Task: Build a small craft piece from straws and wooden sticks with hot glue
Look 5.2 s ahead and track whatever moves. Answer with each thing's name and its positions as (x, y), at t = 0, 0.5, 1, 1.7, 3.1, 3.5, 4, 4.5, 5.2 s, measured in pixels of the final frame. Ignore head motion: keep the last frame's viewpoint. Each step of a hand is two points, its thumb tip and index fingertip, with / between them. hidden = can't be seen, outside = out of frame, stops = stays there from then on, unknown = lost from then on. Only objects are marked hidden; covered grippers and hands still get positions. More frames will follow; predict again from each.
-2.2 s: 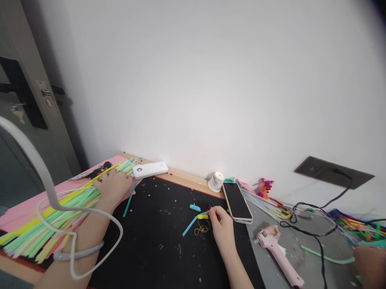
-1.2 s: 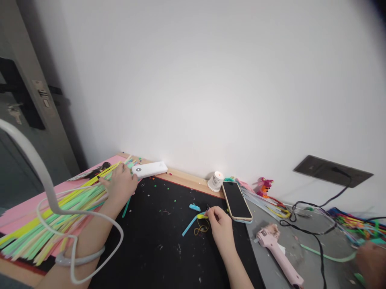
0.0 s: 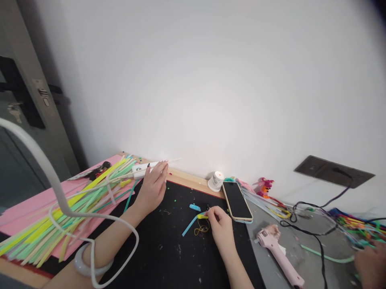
cream pipe cleaner: (145, 169) (168, 178) (182, 211) (206, 210) (228, 212) (219, 215) (201, 212) (199, 212) (201, 207)
left hand: (162, 180)/(171, 164) (174, 191)/(188, 177) (193, 220)/(209, 218) (192, 210)/(198, 209) (195, 228)/(197, 231) (193, 201)/(190, 208) (187, 191)/(185, 206) (190, 197)/(185, 208) (189, 195)/(182, 205)
right hand: (209, 208)/(207, 219) (208, 209)/(206, 215) (212, 206)/(205, 204) (214, 204)/(209, 208) (240, 202)/(237, 207) (221, 204)/(217, 207) (210, 208)/(209, 215) (207, 209)/(206, 217) (218, 203)/(210, 211)

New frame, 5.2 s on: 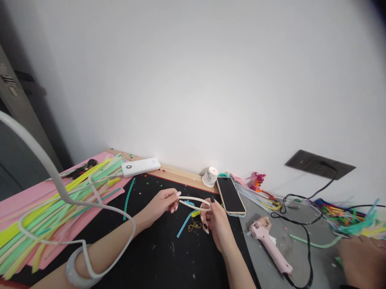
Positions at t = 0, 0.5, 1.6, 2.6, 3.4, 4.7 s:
left hand: (182, 192)/(175, 203) (181, 195)/(172, 204) (179, 194)/(179, 199) (180, 194)/(183, 198) (178, 195)/(184, 196) (185, 210)/(186, 213)
right hand: (212, 199)/(204, 207) (212, 200)/(213, 215) (213, 201)/(215, 212) (213, 199)/(210, 204) (212, 200)/(211, 205) (209, 201)/(204, 199)

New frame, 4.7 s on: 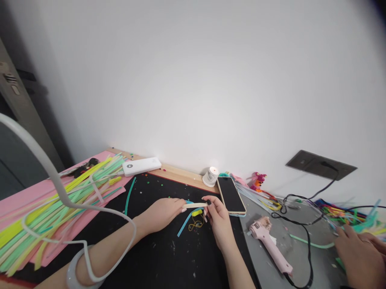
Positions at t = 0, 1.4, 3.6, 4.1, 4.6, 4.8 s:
cream pipe cleaner: (193, 206) (191, 212) (174, 225) (172, 228) (182, 224) (182, 227)
left hand: (185, 209)/(186, 212) (192, 211)/(191, 223) (195, 215)/(190, 226) (194, 215)/(189, 227) (193, 216)/(189, 227) (195, 219)/(190, 229)
right hand: (209, 200)/(204, 199) (202, 205)/(196, 209) (198, 207)/(201, 220) (198, 208)/(202, 221) (202, 202)/(200, 212) (203, 202)/(200, 211)

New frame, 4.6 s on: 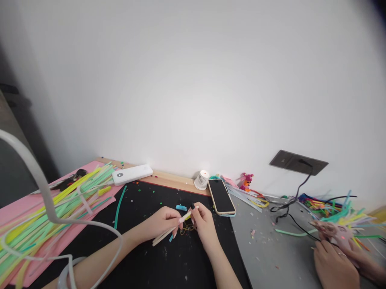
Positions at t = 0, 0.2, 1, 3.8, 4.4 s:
cream pipe cleaner: (173, 228) (173, 231) (175, 204) (188, 205) (189, 205)
left hand: (184, 219)/(180, 231) (185, 222)/(181, 232) (177, 201)/(174, 197) (172, 205)/(177, 203) (173, 205)/(177, 206)
right hand: (193, 205)/(190, 215) (193, 205)/(190, 213) (188, 214)/(185, 222) unknown

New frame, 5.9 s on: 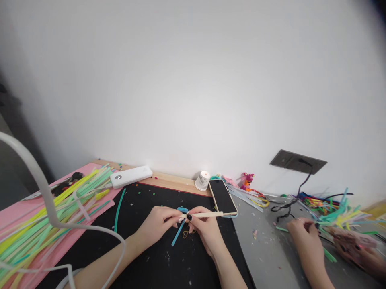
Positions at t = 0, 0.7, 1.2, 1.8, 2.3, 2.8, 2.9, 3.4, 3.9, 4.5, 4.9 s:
cream pipe cleaner: (203, 214) (201, 214) (199, 214) (194, 209) (194, 209) (200, 215) (200, 214) (197, 211) (183, 207) (177, 208) (178, 203)
left hand: (181, 216)/(185, 222) (181, 217)/(185, 225) (180, 216)/(178, 229) (176, 213)/(175, 224) (177, 213)/(174, 224) (181, 219)/(182, 228) (181, 219)/(181, 229) (180, 217)/(182, 225) (176, 206)/(175, 216) (174, 201)/(173, 208) (174, 201)/(173, 205)
right hand: (189, 215)/(189, 215) (189, 215)/(187, 215) (194, 210)/(190, 212) (200, 208)/(200, 204) (201, 206)/(198, 201) (187, 218)/(187, 216) (188, 215)/(188, 216) (198, 207)/(193, 209) (197, 206)/(193, 212) (199, 206)/(195, 209) (200, 210)/(196, 208)

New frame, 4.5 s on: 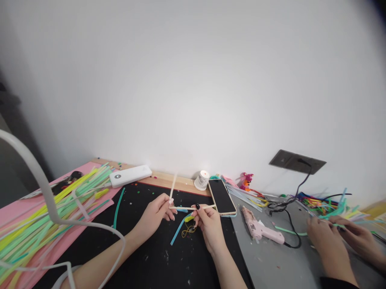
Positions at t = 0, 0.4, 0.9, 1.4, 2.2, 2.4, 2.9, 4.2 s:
pink hot glue gun: (258, 228) (258, 228) (257, 228) (254, 227) (267, 210) (253, 212) (206, 209) (201, 214)
right hand: (198, 205)/(194, 209) (198, 209)/(195, 207) (274, 237)/(261, 219) (267, 239)/(256, 221) (260, 219)/(262, 226) (246, 215)/(244, 222) (201, 211)/(204, 216) (194, 220)/(198, 231)

